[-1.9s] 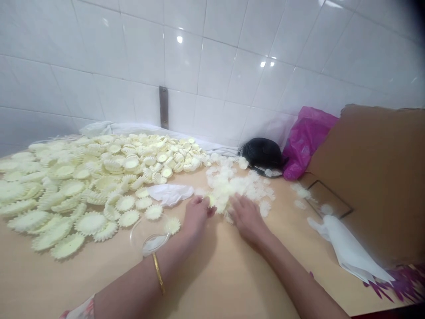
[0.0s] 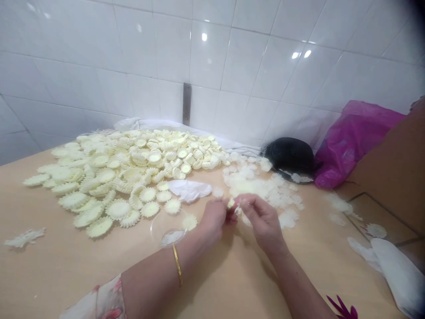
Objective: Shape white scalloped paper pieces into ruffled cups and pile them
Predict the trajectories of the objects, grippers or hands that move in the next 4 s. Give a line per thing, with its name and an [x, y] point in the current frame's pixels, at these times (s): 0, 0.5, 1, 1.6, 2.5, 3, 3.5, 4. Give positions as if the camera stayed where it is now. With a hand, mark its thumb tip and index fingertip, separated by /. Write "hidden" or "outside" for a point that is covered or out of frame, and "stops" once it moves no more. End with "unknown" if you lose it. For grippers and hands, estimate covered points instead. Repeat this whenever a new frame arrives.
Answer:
small stack of pale scalloped paper pieces: [231, 205] [228, 209] [233, 206] [236, 206] [239, 206] [239, 201] [236, 202] [234, 200]
left hand: [233, 204]/[233, 203] [233, 210]/[229, 211] [229, 200]/[228, 205] [233, 201]/[233, 206] [240, 194]/[238, 203] [237, 201]/[235, 203] [239, 208]/[230, 204] [236, 204]/[227, 204]
right hand: [244, 203]/[238, 211] [236, 219]/[231, 227] [245, 203]/[238, 203] [260, 196]/[258, 193] [239, 199]/[245, 208] [244, 192]/[245, 209] [242, 194]/[246, 197] [234, 200]/[234, 202]

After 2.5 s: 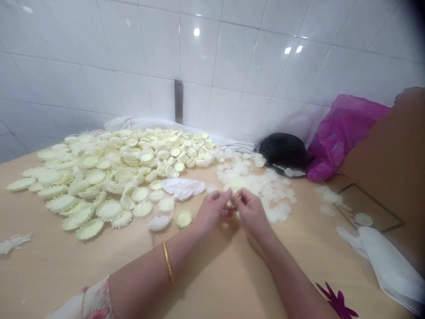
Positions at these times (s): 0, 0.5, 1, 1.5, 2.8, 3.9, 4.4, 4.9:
left hand: [231, 190]/[230, 199] [229, 197]/[226, 200] [231, 204]/[222, 200] [228, 200]/[219, 201] [245, 205]/[241, 209] [232, 206]/[227, 208] [233, 198]/[226, 206] [230, 198]/[224, 197]
right hand: [230, 195]/[237, 204] [235, 188]/[236, 205] [234, 190]/[237, 193] [225, 196]/[226, 199] [248, 184]/[250, 197] [231, 195]/[236, 204] [235, 188]/[239, 206] [238, 189]/[232, 193]

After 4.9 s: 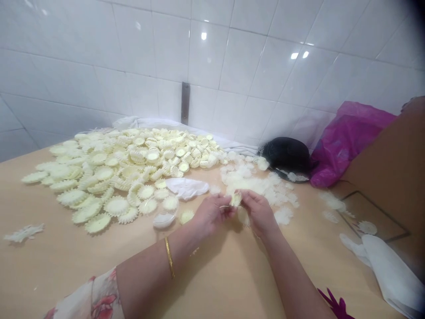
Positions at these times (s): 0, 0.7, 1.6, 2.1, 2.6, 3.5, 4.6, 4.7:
small stack of pale scalloped paper pieces: [236, 199] [234, 203] [237, 206] [227, 201] [233, 202] [236, 199] [232, 199] [230, 203]
left hand: [234, 198]/[228, 198] [235, 198]/[228, 200] [244, 203]/[239, 215] [237, 203]/[232, 210] [243, 208]/[229, 210] [233, 189]/[236, 203] [230, 201]/[226, 198] [228, 197]/[224, 196]
right hand: [242, 190]/[236, 194] [238, 195]/[241, 207] [270, 189]/[270, 199] [257, 186]/[253, 188] [236, 193]/[242, 206] [237, 196]/[240, 202] [238, 195]/[242, 200] [241, 192]/[244, 196]

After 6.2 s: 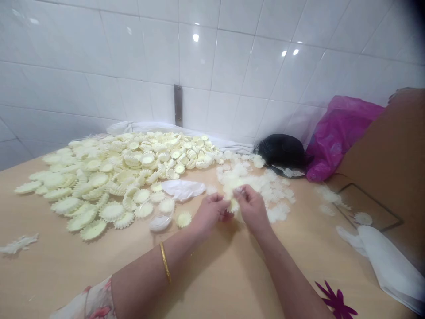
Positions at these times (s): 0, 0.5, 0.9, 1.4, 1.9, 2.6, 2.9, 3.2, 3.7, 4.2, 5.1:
small stack of pale scalloped paper pieces: [233, 204] [235, 205] [234, 204] [227, 203] [228, 206] [227, 205] [227, 205] [228, 201] [226, 199] [228, 199] [233, 194]
left hand: [235, 201]/[226, 203] [238, 204]/[232, 215] [239, 206]/[231, 218] [235, 208]/[230, 211] [228, 202]/[223, 204] [220, 184]/[224, 201] [228, 195]/[225, 198] [230, 202]/[230, 198] [229, 198]/[221, 203] [228, 189]/[227, 201] [237, 201]/[229, 210]
right hand: [235, 191]/[238, 199] [239, 190]/[241, 198] [248, 187]/[245, 192] [259, 184]/[255, 188] [228, 198]/[229, 204] [233, 195]/[237, 202] [224, 208]/[220, 209] [232, 194]/[227, 192] [228, 197]/[228, 199] [226, 197]/[225, 208] [235, 192]/[234, 202]

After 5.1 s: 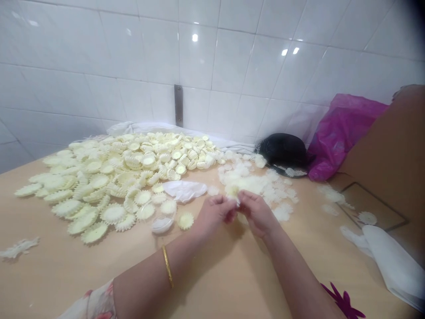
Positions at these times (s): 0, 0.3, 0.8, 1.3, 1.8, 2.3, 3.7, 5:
small stack of pale scalloped paper pieces: [236, 195] [237, 194] [231, 200] [232, 204] [235, 206] [234, 211] [229, 196] [230, 201]
left hand: [240, 202]/[232, 211] [239, 201]/[230, 207] [229, 205]/[235, 198] [232, 203]/[227, 199] [238, 202]/[232, 210] [243, 209]/[233, 220] [235, 198]/[231, 190] [228, 185]/[224, 203]
right hand: [237, 192]/[237, 203] [238, 192]/[240, 201] [238, 206]/[229, 196] [234, 197]/[235, 203] [243, 189]/[245, 199] [264, 185]/[267, 195] [243, 188]/[245, 198] [235, 195]/[235, 204]

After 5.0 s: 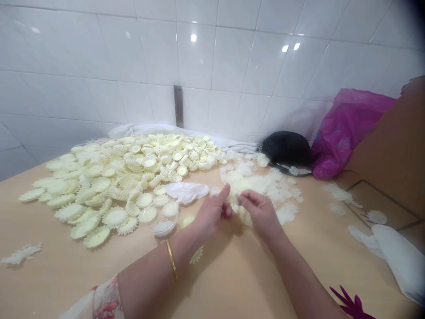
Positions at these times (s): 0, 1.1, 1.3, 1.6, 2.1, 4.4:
small stack of pale scalloped paper pieces: [233, 203] [237, 199] [237, 199] [236, 201] [222, 193] hidden
left hand: [231, 186]/[227, 205] [234, 192]/[236, 207] [234, 194]/[235, 209] [233, 196]/[234, 211] [223, 188]/[224, 201] unknown
right hand: [238, 197]/[238, 206] [243, 193]/[247, 202] [245, 192]/[249, 200] [249, 191]/[250, 198] [274, 183]/[277, 191] unknown

